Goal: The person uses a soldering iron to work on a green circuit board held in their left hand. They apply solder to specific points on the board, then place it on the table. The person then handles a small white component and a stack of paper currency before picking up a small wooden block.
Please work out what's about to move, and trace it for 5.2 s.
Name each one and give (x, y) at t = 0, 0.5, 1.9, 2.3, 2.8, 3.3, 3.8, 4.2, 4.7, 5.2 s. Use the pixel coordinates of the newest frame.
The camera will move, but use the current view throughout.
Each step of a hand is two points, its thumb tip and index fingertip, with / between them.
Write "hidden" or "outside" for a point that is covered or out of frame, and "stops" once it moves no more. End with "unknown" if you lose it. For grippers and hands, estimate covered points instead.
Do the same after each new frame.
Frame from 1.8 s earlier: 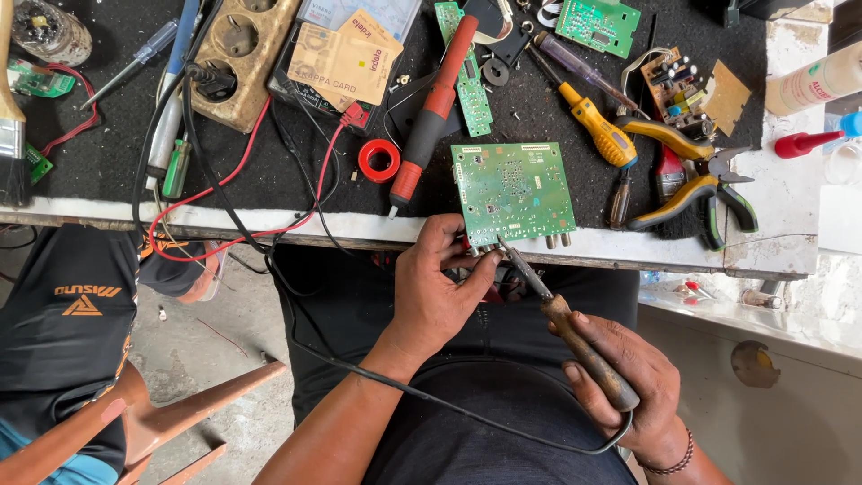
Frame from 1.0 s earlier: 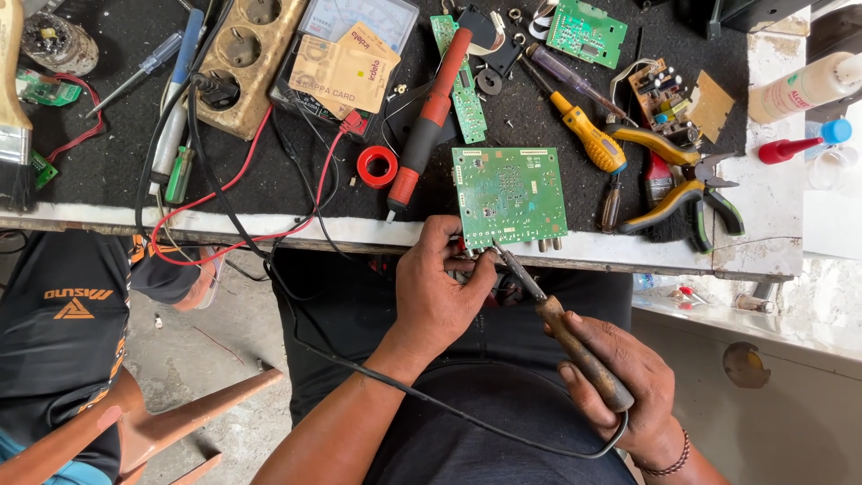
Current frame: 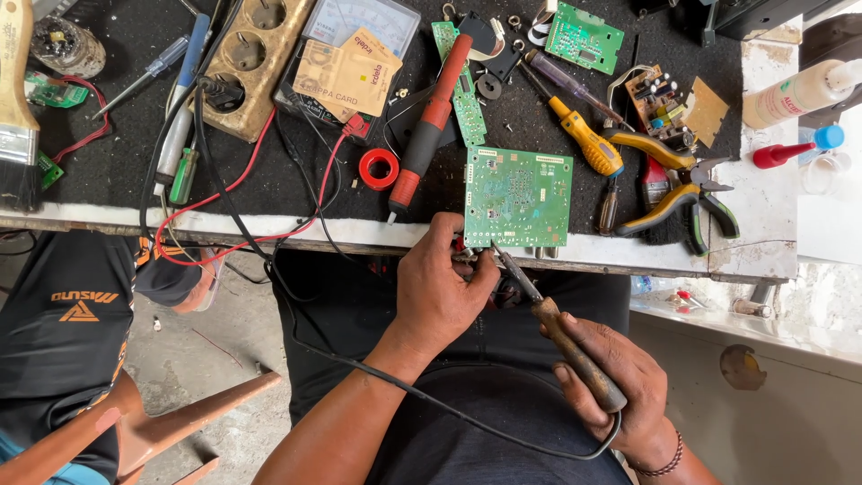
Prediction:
large green circuit board: (519, 198) (518, 198) (512, 172) (511, 169) (511, 169) (508, 175) (505, 195) stops
wooden-handled soldering iron: (559, 333) (600, 277) (586, 154) (587, 145) (589, 145) (579, 156) (543, 207) (585, 212) (638, 242) (641, 242)
red RCA jack connector block: (470, 251) (474, 245) (475, 240) (478, 245) (484, 256) (480, 254) (431, 364) (381, 436) (487, 260) outside
left hand: (490, 256)/(470, 230) (489, 256)/(479, 227) (485, 260)/(467, 226) (491, 266)/(471, 233) (493, 273)/(477, 237) (488, 275)/(472, 238) (432, 373)/(429, 371) (371, 457)/(414, 432) (471, 282)/(458, 272) (671, 28)/outside
right hand: (562, 367)/(565, 319) (582, 324)/(589, 295) (533, 201)/(563, 169) (533, 195)/(565, 163) (531, 195)/(563, 163) (528, 206)/(557, 174) (510, 256)/(530, 226) (551, 262)/(574, 231) (599, 293)/(624, 263) (600, 294)/(626, 264)

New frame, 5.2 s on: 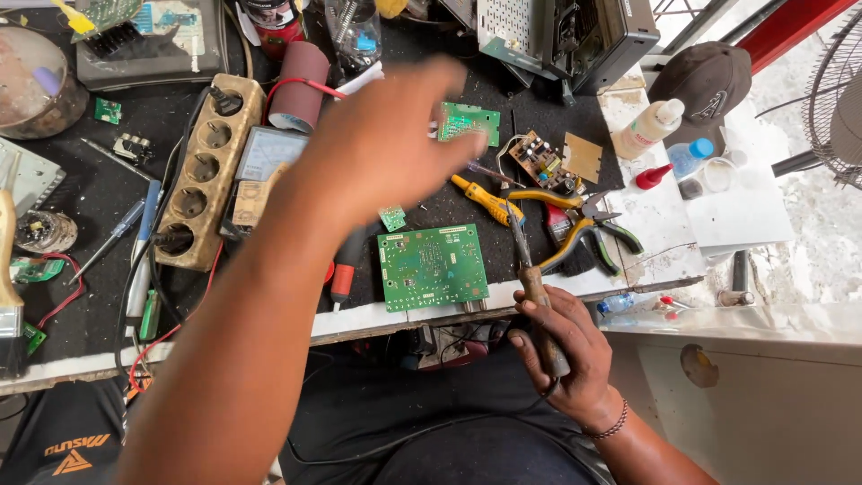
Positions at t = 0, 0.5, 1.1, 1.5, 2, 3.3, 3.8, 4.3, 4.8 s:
large green circuit board: (432, 267) (432, 267) (441, 243) (438, 223) (431, 215) stops
wooden-handled soldering iron: (533, 286) (530, 267) (562, 275) (564, 283) (530, 294) outside outside outside outside
left hand: (480, 138)/(455, 89) (408, 328)/(395, 295) (400, 261)/(403, 241) (400, 209)/(400, 208) (394, 234)/(393, 194) outside (21, 81)/(28, 129) (38, 113)/(6, 136) (315, 297)/(314, 245)
right hand: (515, 336)/(525, 306) (524, 315)/(527, 286) (549, 324)/(560, 292) (550, 330)/(562, 301) (518, 345)/(525, 315) (425, 388)/(408, 331) (445, 375)/(428, 319) (436, 379)/(411, 328) (492, 292)/(488, 255)

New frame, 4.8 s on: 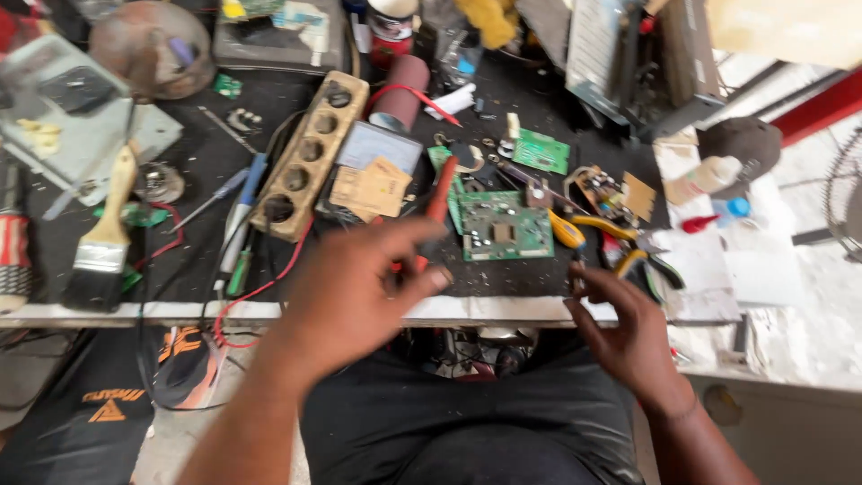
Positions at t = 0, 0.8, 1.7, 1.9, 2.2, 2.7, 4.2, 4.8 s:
large green circuit board: (506, 225) (513, 231) (534, 254) (531, 255) (527, 258) (521, 256) (517, 254) (515, 252)
left hand: (441, 277)/(444, 233) (522, 290)/(522, 287) (506, 273)/(498, 225) (510, 276)/(491, 228) (512, 280)/(489, 230) (507, 277)/(488, 229) (491, 267)/(476, 232) (494, 264)/(476, 224)
right hand: (569, 304)/(570, 270) (560, 215)/(551, 171) (585, 260)/(599, 220) (586, 255)/(598, 217) (556, 266)/(575, 223) (531, 277)/(549, 236) stops

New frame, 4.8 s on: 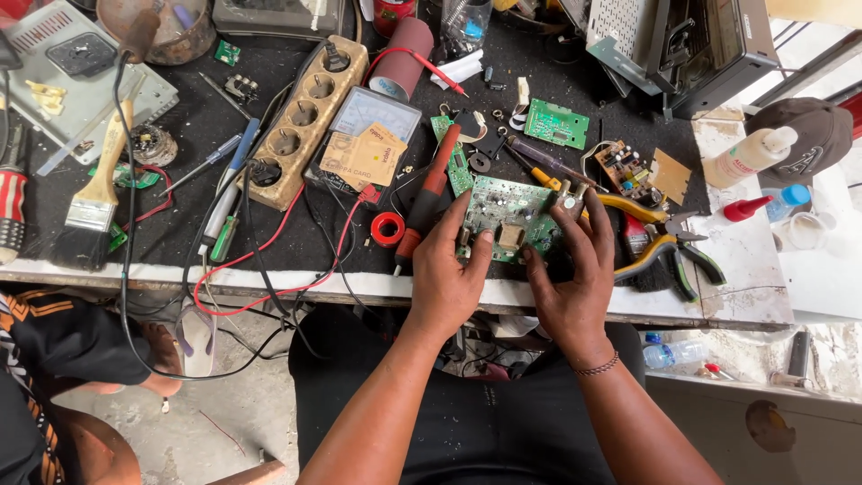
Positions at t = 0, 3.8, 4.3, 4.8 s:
right hand: (529, 247)/(557, 206) (553, 246)/(550, 211) stops

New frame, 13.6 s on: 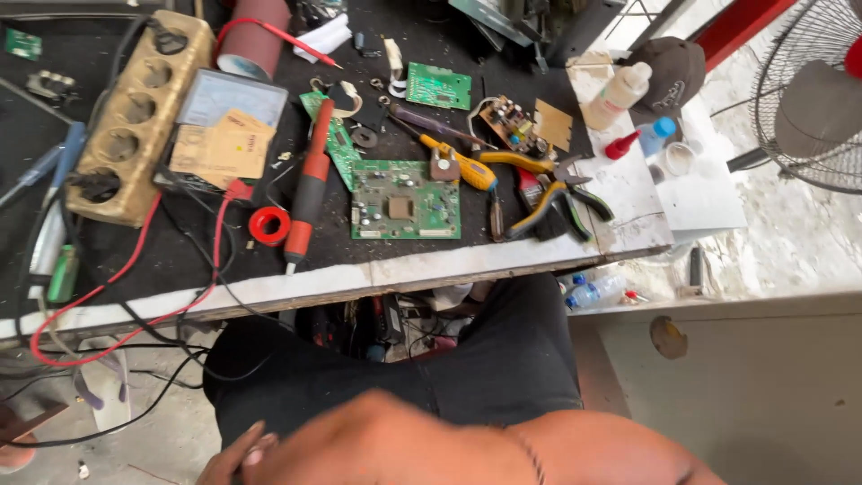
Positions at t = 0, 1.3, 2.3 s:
large green circuit board: (405, 201) (431, 211) (418, 220)
left hand: (257, 450)/(263, 421) (383, 246)/(334, 201) (369, 237)/(345, 210)

